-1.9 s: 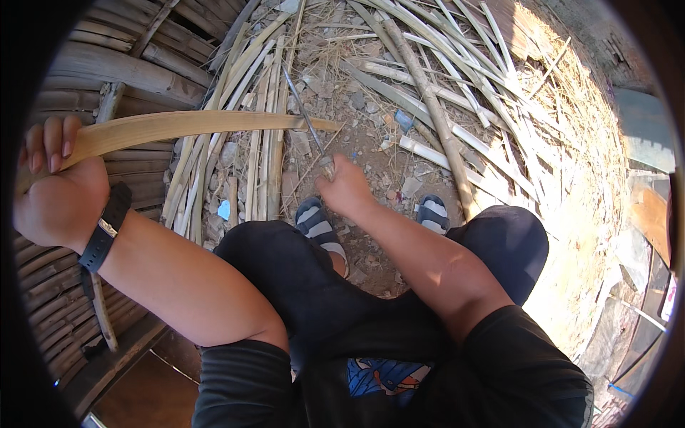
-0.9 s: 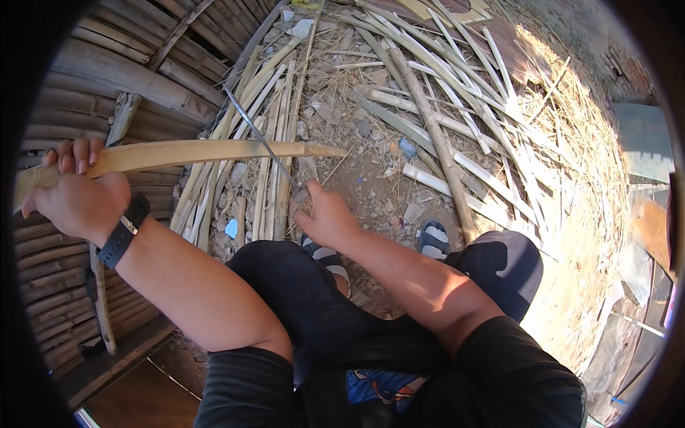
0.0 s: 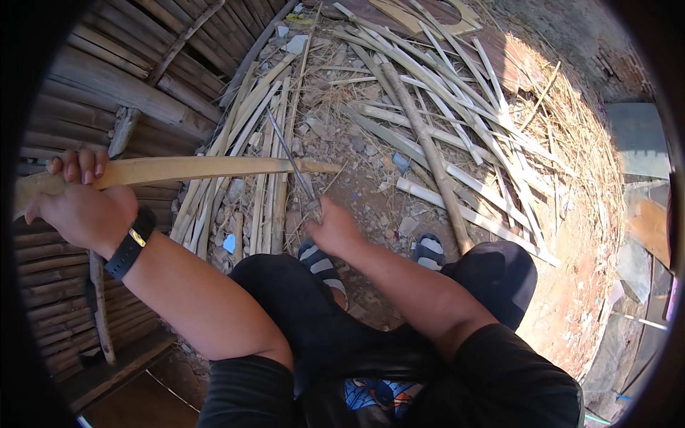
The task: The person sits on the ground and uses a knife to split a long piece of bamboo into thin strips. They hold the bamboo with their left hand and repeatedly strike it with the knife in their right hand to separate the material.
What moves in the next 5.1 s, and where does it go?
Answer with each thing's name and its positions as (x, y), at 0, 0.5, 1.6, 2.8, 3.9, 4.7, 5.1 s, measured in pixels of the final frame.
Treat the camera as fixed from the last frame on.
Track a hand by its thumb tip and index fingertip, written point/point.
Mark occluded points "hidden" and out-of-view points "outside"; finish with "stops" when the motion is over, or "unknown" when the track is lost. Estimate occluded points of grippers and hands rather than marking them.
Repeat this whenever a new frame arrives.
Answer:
long flat bamboo strip: (182, 167) (186, 167) (182, 173) (187, 185) (185, 207) (181, 176) (183, 163)
machete with wooden handle: (293, 165) (284, 161) (251, 183) (325, 173) (307, 178) (297, 163) (283, 164)
left hand: (28, 208)/(62, 160) (35, 201)/(61, 168) (34, 217)/(62, 179) (34, 243)/(58, 236) (68, 286)/(68, 285) unknown
right hand: (313, 225)/(324, 208) (301, 226)/(313, 213) (298, 232)/(308, 214) (333, 223)/(344, 206) (362, 207)/(356, 190) (348, 202)/(349, 188) (315, 221)/(324, 206)

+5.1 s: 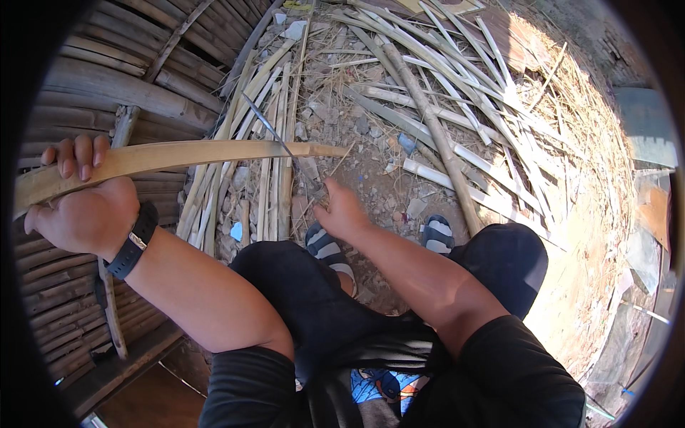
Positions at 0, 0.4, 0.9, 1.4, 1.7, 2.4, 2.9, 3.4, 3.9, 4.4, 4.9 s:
long flat bamboo strip: (182, 153) (185, 158) (187, 160) (187, 161) (189, 159) (192, 142) (189, 152) (185, 153) (189, 153) (193, 150) (194, 149)
machete with wooden handle: (286, 150) (288, 147) (332, 162) (326, 161) (278, 144) (297, 148) (321, 157) (326, 157) (352, 168) (345, 172) (332, 165)
left hand: (31, 202)/(57, 156) (31, 220)/(60, 163) (36, 216)/(65, 175) (38, 226)/(64, 168) (42, 223)/(63, 167) (45, 164)/(66, 140) (48, 185)/(66, 162) (46, 187)/(65, 165) (46, 184)/(65, 165) (55, 173)/(65, 166) (54, 169)/(66, 166)
right hand: (320, 205)/(330, 190) (319, 205)/(327, 187) (340, 209)/(349, 196) (333, 213)/(344, 200) (303, 210)/(313, 195) (311, 202)/(320, 187) (336, 206)/(344, 194) (343, 201)/(351, 190) (357, 205)/(367, 196) (350, 205)/(360, 196) (341, 206)/(352, 196)

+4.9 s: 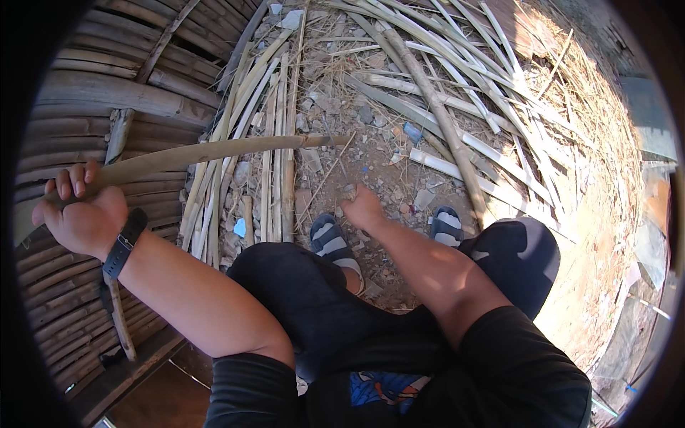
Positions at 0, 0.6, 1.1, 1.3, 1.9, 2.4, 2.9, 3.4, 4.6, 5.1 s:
long flat bamboo strip: (182, 155) (182, 154) (180, 154) (183, 152) (182, 155) (165, 154) (178, 144) (192, 151) (117, 185) (122, 186)
machete with wooden handle: (332, 158) (327, 151) (344, 159) (278, 138) (288, 145) (277, 100) (395, 43) (380, 59) (375, 79) (330, 141)
left hand: (43, 195)/(55, 189) (40, 204)/(55, 183) (36, 209)/(51, 184) (31, 213)/(47, 188) (30, 220)/(45, 196) unknown
right hand: (343, 201)/(354, 190) (340, 197)/(349, 185) (348, 198)/(359, 185) (308, 197)/(318, 177) (315, 203)/(326, 177) (321, 163)/(328, 140) (444, 108)/(447, 84) (437, 109)/(440, 86) (424, 130)/(421, 108) (348, 192)/(355, 177)

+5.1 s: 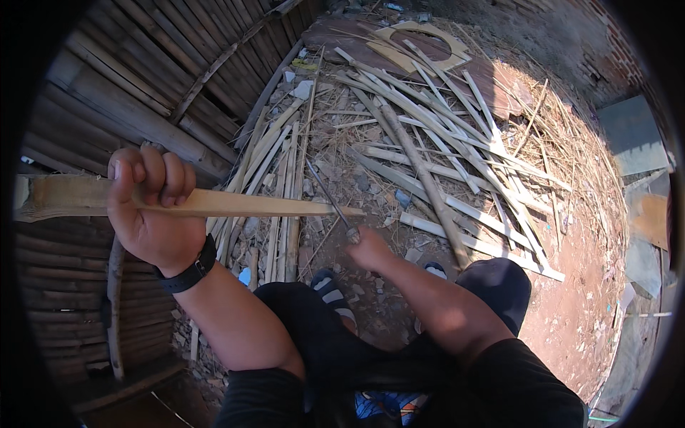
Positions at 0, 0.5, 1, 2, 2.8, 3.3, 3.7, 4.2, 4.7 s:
long flat bamboo strip: (209, 203) (205, 205) (210, 212) (212, 204) (218, 207) (225, 213) (218, 210) (223, 215) (224, 220)
machete with wooden handle: (334, 204) (326, 200) (339, 205) (332, 210) (317, 200) (282, 200) (279, 201) (297, 139) (298, 137)
left hand: (117, 168)/(137, 176) (108, 182)/(130, 182) (107, 211)/(130, 199) (108, 180)/(120, 166) (113, 189)/(127, 160) (118, 219)/(122, 190) (117, 205)/(124, 170) (128, 227)/(133, 190) (132, 241)/(135, 207)
right hand: (347, 247)/(353, 236) (344, 249)/(347, 239) (360, 244)/(361, 231) (337, 255)/(344, 243) (337, 248)/(348, 236) (328, 242)/(326, 224) (328, 243)/(328, 219) (304, 212)/(312, 188) (309, 213)/(316, 192)

